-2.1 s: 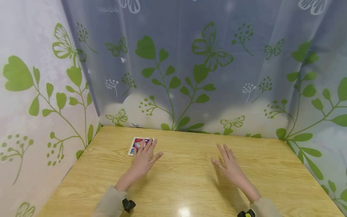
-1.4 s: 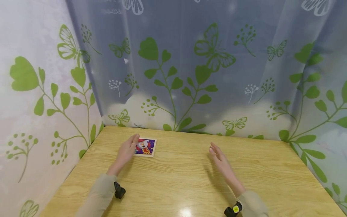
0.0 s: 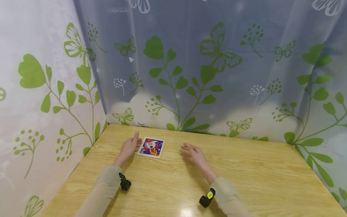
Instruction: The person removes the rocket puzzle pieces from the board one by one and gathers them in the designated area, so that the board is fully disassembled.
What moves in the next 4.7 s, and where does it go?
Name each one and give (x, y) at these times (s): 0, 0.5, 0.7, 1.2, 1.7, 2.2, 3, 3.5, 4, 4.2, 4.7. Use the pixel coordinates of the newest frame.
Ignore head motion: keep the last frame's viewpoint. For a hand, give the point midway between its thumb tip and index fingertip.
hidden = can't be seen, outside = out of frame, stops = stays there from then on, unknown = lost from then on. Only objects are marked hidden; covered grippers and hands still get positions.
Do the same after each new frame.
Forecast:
wooden rocket puzzle board: (151, 148) (157, 149) (159, 151) (164, 151) (169, 151) (174, 152) (182, 154) (187, 155) (191, 155) (193, 156) (195, 156)
red puzzle piece: (148, 141) (154, 143) (156, 143) (160, 144) (164, 145) (170, 145) (178, 147) (181, 148) (185, 149) (187, 149) (189, 149)
purple and white puzzle piece: (153, 142) (159, 144) (161, 145) (166, 145) (170, 146) (176, 146) (183, 148) (187, 149) (191, 149) (193, 149) (195, 150)
left hand: (142, 134) (146, 135) (148, 136) (151, 137) (156, 138) (160, 139) (168, 141) (171, 141) (175, 142) (176, 142) (178, 142)
right hand: (185, 142) (180, 143) (179, 144) (180, 145) (185, 145) (191, 145) (199, 145) (203, 146) (208, 147) (210, 147) (212, 147)

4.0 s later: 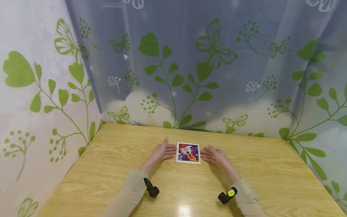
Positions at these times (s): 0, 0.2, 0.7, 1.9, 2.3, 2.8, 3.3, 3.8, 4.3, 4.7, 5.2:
wooden rocket puzzle board: (188, 153) (190, 154) (192, 154) (192, 156) (192, 157) (192, 159) (192, 162) (192, 163) (192, 165) (192, 167) (192, 169)
red puzzle piece: (182, 146) (184, 146) (186, 147) (186, 149) (186, 150) (186, 152) (186, 154) (186, 156) (185, 157) (186, 159) (186, 160)
purple and white puzzle piece: (188, 147) (190, 147) (192, 147) (192, 150) (192, 150) (192, 153) (192, 154) (192, 156) (192, 158) (192, 160) (192, 161)
left hand: (172, 140) (173, 140) (175, 140) (174, 143) (174, 144) (174, 146) (175, 148) (175, 150) (174, 152) stops
right hand: (205, 144) (207, 145) (209, 145) (209, 147) (208, 148) (209, 149) (209, 152) (209, 153) (209, 155) (209, 156) (209, 158)

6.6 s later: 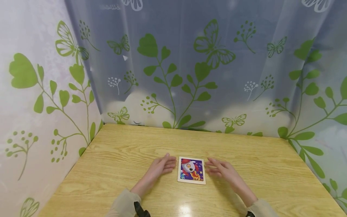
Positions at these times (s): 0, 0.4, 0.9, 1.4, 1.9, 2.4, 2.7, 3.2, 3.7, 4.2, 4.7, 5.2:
red puzzle piece: (185, 162) (185, 162) (185, 162) (185, 162) (185, 162) (185, 162) (185, 162) (185, 162) (184, 162) (185, 161) (184, 161) (178, 156)
left hand: (172, 154) (173, 151) (175, 148) (178, 149) (181, 152) (182, 154) (182, 155) (184, 152) (183, 150) (183, 151) (183, 155) (177, 150)
right hand: (209, 156) (201, 156) (192, 164) (190, 170) (189, 171) unknown

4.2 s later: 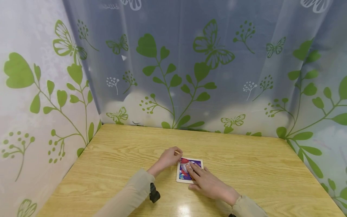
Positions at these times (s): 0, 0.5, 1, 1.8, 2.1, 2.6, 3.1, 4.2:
red puzzle piece: (184, 162) (183, 161) (177, 156) (152, 151) (143, 149) (131, 148) (129, 149) (127, 149)
left hand: (182, 152) (182, 156) (176, 150) (153, 146) (145, 143) (133, 143) (131, 144) (130, 143)

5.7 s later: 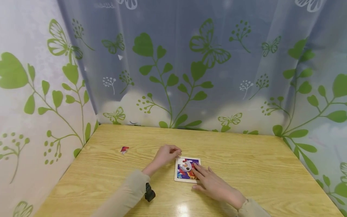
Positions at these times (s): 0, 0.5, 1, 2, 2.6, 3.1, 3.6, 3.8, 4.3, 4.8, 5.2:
purple and white puzzle piece: (188, 162) (188, 162) (188, 162) (189, 162) (188, 161) (188, 161) (181, 155) (176, 153) (158, 150) (142, 148) (140, 149)
left hand: (180, 149) (185, 154) (185, 155) (186, 155) (185, 155) (185, 155) (178, 149) (173, 147) (156, 145) (142, 143) (139, 144)

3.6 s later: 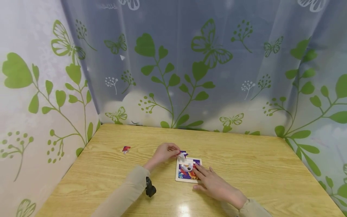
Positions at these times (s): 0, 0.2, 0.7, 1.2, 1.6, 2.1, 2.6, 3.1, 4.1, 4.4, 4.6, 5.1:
purple and white puzzle piece: (183, 155) (177, 153) (159, 149) (144, 148) stops
left hand: (179, 149) (175, 147) (157, 144) (144, 143) (141, 143) (142, 146) (143, 142) (154, 139) (189, 152) (191, 155) stops

